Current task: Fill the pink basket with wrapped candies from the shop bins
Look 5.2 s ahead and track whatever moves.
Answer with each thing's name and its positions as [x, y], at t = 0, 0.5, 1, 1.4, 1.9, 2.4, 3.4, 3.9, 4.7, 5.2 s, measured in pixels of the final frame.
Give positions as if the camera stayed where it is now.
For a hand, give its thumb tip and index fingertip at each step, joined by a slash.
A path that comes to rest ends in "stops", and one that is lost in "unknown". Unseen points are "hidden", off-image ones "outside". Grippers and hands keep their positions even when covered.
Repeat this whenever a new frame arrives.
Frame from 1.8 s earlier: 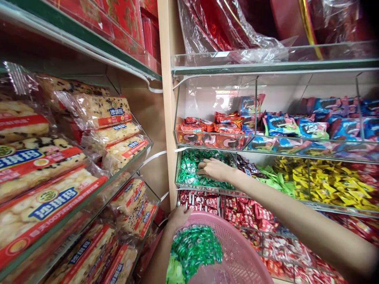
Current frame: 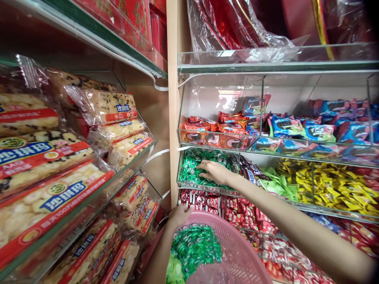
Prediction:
pink plastic basket: [209, 259] [209, 269] stops
handful of green wrapped candies: [200, 170] [197, 178] [199, 226] [206, 223] hidden hidden hidden hidden hidden hidden
right hand: [200, 176]/[196, 170] [199, 183]/[193, 175] [199, 230]/[193, 222] [206, 225]/[202, 218] [194, 228]/[190, 223] [190, 231]/[186, 223] [192, 222]/[192, 224] [204, 222]/[204, 224] [193, 221]/[195, 228] [186, 226]/[186, 228]

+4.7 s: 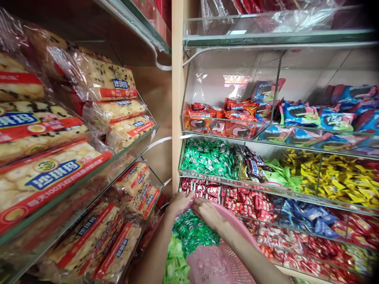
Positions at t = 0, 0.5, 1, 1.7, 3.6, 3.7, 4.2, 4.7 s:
right hand: [193, 207]/[195, 213] [185, 211]/[186, 213] [185, 213]/[186, 216] [202, 206]/[205, 209] [223, 169]/[215, 166] [221, 168]/[215, 165] [217, 166]/[214, 164] [211, 167]/[207, 163]

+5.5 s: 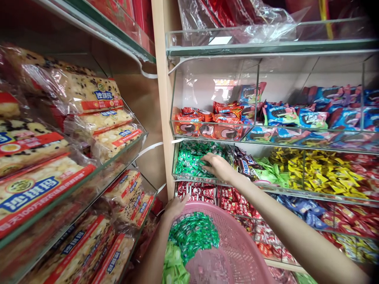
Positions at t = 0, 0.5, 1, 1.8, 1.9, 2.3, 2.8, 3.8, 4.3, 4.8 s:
pink plastic basket: [205, 252] [205, 255] [205, 257] stops
handful of green wrapped candies: [204, 163] [201, 163] [192, 209] hidden hidden hidden hidden hidden hidden hidden
right hand: [203, 166]/[200, 162] [200, 166]/[197, 161] [191, 209]/[189, 208] [198, 226]/[195, 228] [200, 219]/[197, 220] [203, 214]/[200, 216] [195, 220]/[190, 220] [196, 231]/[195, 227] [194, 226]/[195, 222] [195, 218]/[196, 223]

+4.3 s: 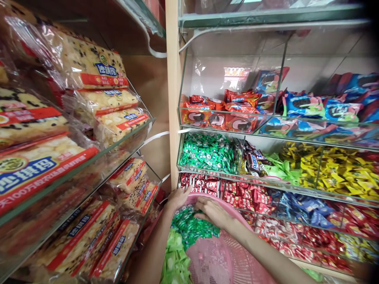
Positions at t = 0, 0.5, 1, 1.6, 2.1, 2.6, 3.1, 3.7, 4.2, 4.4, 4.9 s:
right hand: [195, 216]/[197, 212] [197, 208]/[198, 213] [214, 214]/[216, 219] [209, 209]/[210, 212] [211, 209]/[212, 212] [201, 215]/[199, 215] [199, 214]/[202, 219] [206, 216]/[206, 222] [198, 216]/[202, 218] [200, 209]/[201, 212] [198, 208]/[200, 212]

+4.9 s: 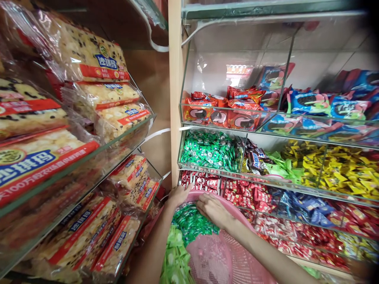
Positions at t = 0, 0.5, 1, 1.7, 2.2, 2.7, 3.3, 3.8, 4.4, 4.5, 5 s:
pink plastic basket: [206, 245] [206, 244] [206, 243] [206, 237] [206, 236] [207, 235] [207, 231] stops
handful of green wrapped candies: hidden hidden hidden hidden hidden hidden hidden hidden [205, 143] [209, 147] [217, 154]
right hand: [198, 206]/[200, 209] [190, 211]/[194, 216] [189, 209]/[192, 211] [200, 153]/[209, 150] [205, 152]/[206, 149] [195, 159]/[208, 155] [202, 158]/[203, 155] [210, 155]/[214, 154] [206, 149]/[209, 149] [208, 154]/[209, 151] [218, 161]/[219, 162]

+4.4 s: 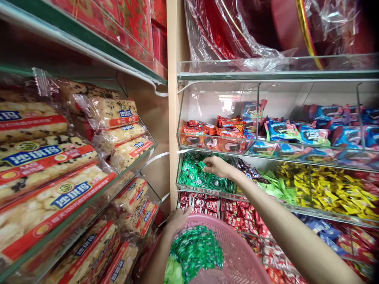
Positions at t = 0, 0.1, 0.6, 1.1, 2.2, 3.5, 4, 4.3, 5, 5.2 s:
pink plastic basket: [210, 262] [210, 262] [210, 263] [209, 262] [210, 268] [209, 277] stops
handful of green wrapped candies: [202, 165] [206, 168] [214, 175] [206, 174] [205, 176] [194, 213] hidden hidden hidden hidden
right hand: [204, 171]/[206, 170] [206, 175]/[206, 173] [216, 182]/[217, 183] [208, 178]/[208, 181] [204, 179]/[205, 180] [198, 218]/[190, 209] [198, 236]/[191, 233] [199, 239]/[191, 234] [196, 234]/[193, 232] [197, 234]/[191, 231]

